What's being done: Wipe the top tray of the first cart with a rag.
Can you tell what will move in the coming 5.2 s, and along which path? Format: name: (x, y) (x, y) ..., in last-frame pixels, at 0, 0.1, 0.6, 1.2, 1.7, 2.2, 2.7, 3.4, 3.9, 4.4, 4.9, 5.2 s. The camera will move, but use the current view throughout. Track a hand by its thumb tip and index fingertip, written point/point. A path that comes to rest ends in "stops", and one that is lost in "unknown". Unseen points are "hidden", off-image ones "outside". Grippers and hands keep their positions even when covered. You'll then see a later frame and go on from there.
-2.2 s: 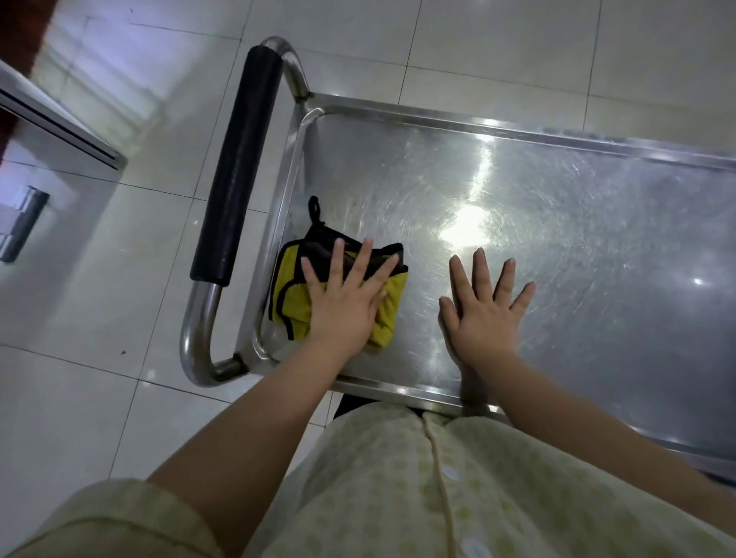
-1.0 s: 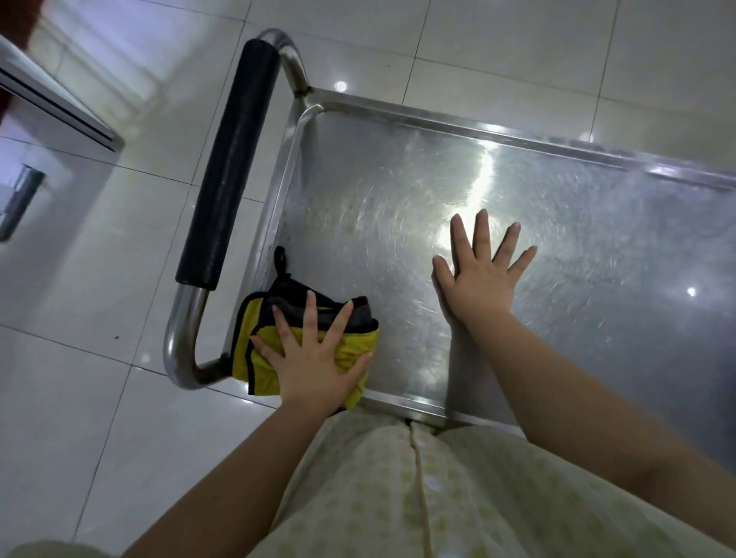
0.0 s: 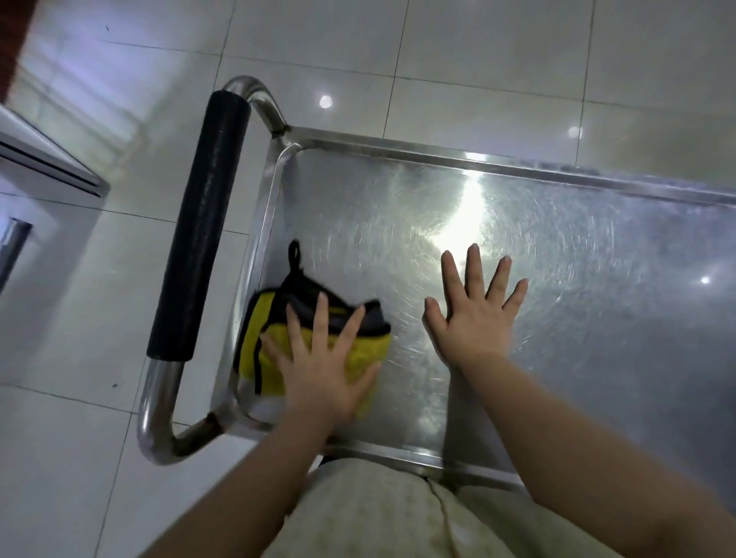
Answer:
yellow and dark gray rag: (313, 344) (307, 384) (328, 195) (413, 200) (309, 207) (458, 265) (329, 288) (501, 317) (540, 378) (533, 389) (542, 400) (541, 423)
left hand: (381, 360)/(360, 308) (375, 404)/(352, 352) (392, 190)/(367, 150) (482, 206)/(457, 162) (372, 204)/(343, 169) (525, 285)/(506, 238) (384, 294)/(357, 253) (572, 341)/(552, 290) (594, 397)/(570, 327) (545, 375)/(534, 334) (491, 383)/(513, 367) (481, 423)/(501, 415)
right hand: (434, 295)/(454, 254) (433, 295)/(454, 254) (434, 292)/(452, 251) (511, 296)/(541, 255) (516, 296)/(545, 253) (530, 307)/(553, 264) (538, 359)/(561, 318) (589, 384)/(614, 337) (602, 383)/(607, 344) (561, 383)/(577, 357) (587, 393)/(574, 360) (588, 436)/(583, 422)

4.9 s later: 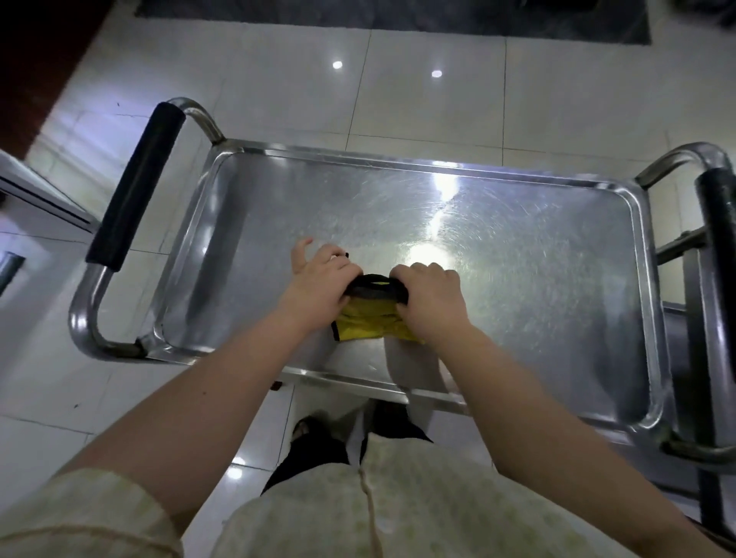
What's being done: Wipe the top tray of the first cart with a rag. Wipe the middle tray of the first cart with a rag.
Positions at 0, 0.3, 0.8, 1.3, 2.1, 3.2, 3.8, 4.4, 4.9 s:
yellow and dark gray rag: (374, 306) (335, 289) (257, 471) (312, 519) (413, 369) (414, 353) (426, 301) (460, 310) (479, 306)
left hand: (339, 297)/(351, 281) (298, 293)/(304, 279) (219, 470)/(227, 456) (279, 512)/(290, 498) (399, 353)/(401, 329) (382, 307)/(383, 288) (381, 308)/(383, 289) (393, 303)/(394, 285) (426, 299)/(429, 280)
right hand: (401, 295)/(393, 274) (372, 300)/(363, 286) (299, 484)/(293, 470) (338, 542)/(337, 528) (436, 358)/(444, 335) (394, 350)/(405, 326) (409, 298)/(421, 279) (442, 306)/(457, 289) (465, 302)/(479, 284)

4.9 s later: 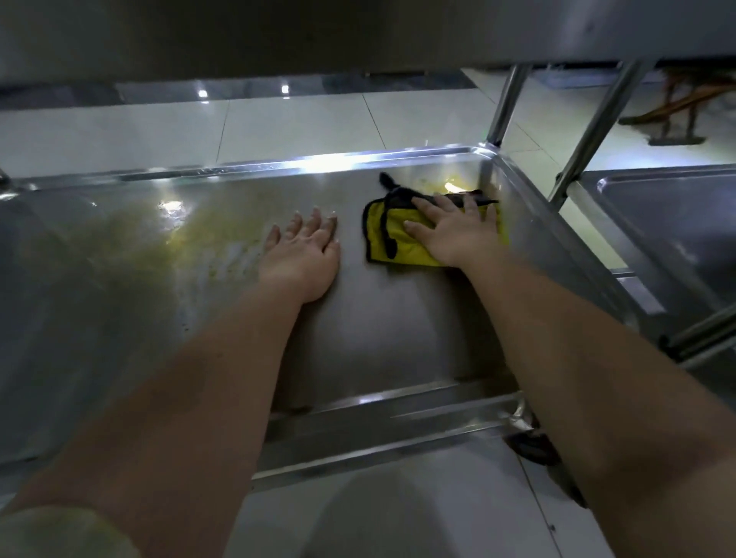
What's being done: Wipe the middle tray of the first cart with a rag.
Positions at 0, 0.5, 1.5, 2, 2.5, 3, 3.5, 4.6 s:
yellow and dark gray rag: (432, 228) (406, 230) (510, 250) (424, 301) (559, 308) (426, 347) (428, 326) (379, 238)
left hand: (336, 237)/(332, 210) (335, 238)/(333, 208) (360, 246)/(351, 216) (361, 244)/(354, 217) (380, 263)/(355, 220) (377, 267)/(354, 223) (351, 247)/(349, 219) (339, 230)/(324, 202)
right hand: (407, 220)/(418, 195) (369, 229)/(379, 201) (483, 245)/(498, 218) (392, 304)/(400, 261) (531, 308)/(543, 270) (397, 351)/(413, 294) (389, 327)/(408, 277) (397, 223)/(410, 196)

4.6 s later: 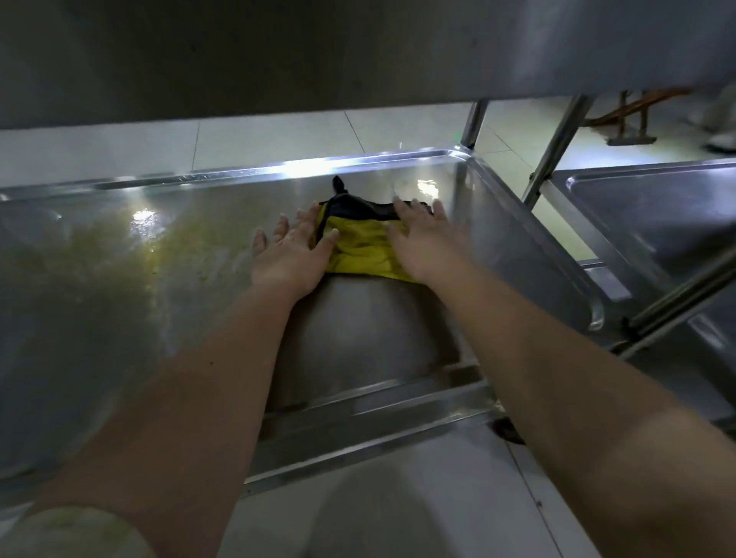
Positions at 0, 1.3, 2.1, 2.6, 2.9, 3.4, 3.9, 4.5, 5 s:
yellow and dark gray rag: (370, 237) (276, 236) (234, 240) (184, 245) (206, 233) (108, 243) (147, 246) (127, 248) (102, 254)
left hand: (332, 231)/(316, 204) (336, 234)/(322, 205) (298, 236)/(280, 207) (249, 239)/(234, 211) (270, 223)/(254, 196) (175, 238)/(162, 208) (217, 238)/(205, 209) (168, 244)/(151, 212) (180, 238)/(163, 206)
right hand: (388, 223)/(398, 197) (395, 249)/(412, 221) (347, 249)/(352, 222) (282, 251)/(295, 217) (273, 254)/(289, 220) (272, 251)/(287, 217) (268, 254)/(267, 224) (242, 256)/(250, 225) (233, 263)/(240, 230)

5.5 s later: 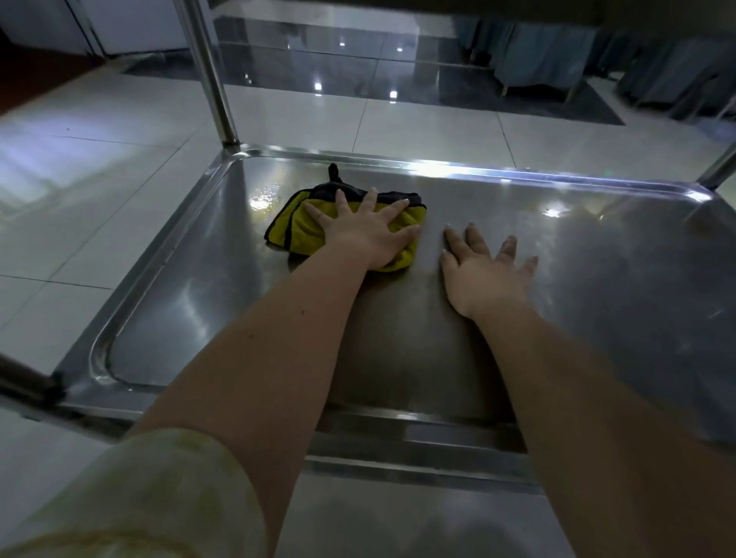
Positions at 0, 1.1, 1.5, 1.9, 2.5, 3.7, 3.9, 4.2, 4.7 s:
yellow and dark gray rag: (347, 228) (212, 223) (308, 258) (357, 261) (244, 268) (329, 310) (412, 310) (318, 320) (264, 333)
left hand: (420, 226)/(403, 196) (284, 220)/(268, 189) (382, 257)/(366, 222) (437, 257)/(416, 224) (321, 256)/(300, 223) (419, 305)/(395, 262) (505, 319)/(479, 271) (398, 322)/(375, 272) (351, 328)/(326, 281)
right hand: (446, 249)/(453, 222) (441, 250)/(448, 223) (447, 252)/(445, 231) (516, 286)/(509, 259) (515, 283)/(509, 253) (510, 292)/(505, 261) (513, 292)/(509, 258) (511, 291)/(506, 260) (468, 340)/(466, 297)

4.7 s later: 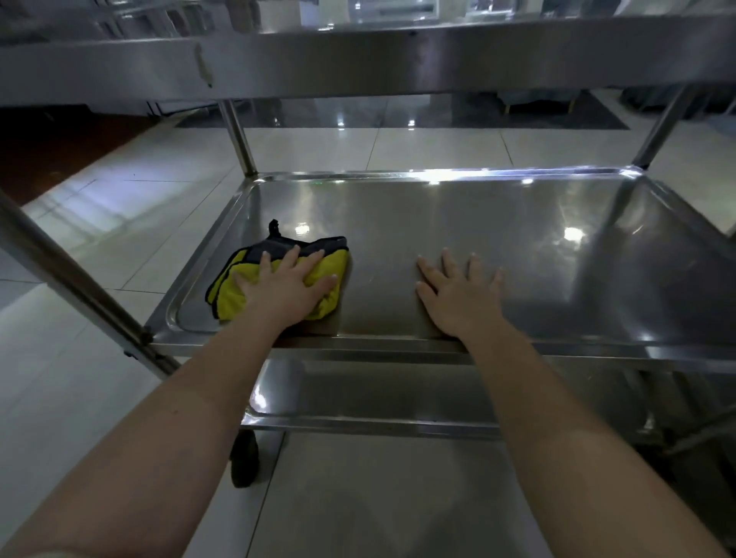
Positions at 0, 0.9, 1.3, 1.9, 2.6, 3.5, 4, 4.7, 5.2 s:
yellow and dark gray rag: (278, 278) (320, 291) (260, 296) (394, 291) (432, 264) (419, 263) (478, 274) (521, 273) (368, 286)
left hand: (336, 273)/(321, 246) (372, 287)/(362, 259) (328, 286)/(311, 259) (313, 265)/(320, 239) (305, 257)/(308, 234) (305, 256)/(307, 233) (301, 256)/(306, 233) (300, 259)/(305, 236) (286, 259)/(300, 240)
right hand: (419, 279)/(421, 252) (422, 276)/(420, 252) (418, 276)/(418, 252) (356, 283)/(365, 253) (395, 249)/(413, 212) (369, 255)/(394, 228) (436, 269)/(450, 243) (486, 262)/(498, 249) (319, 280)/(334, 250)

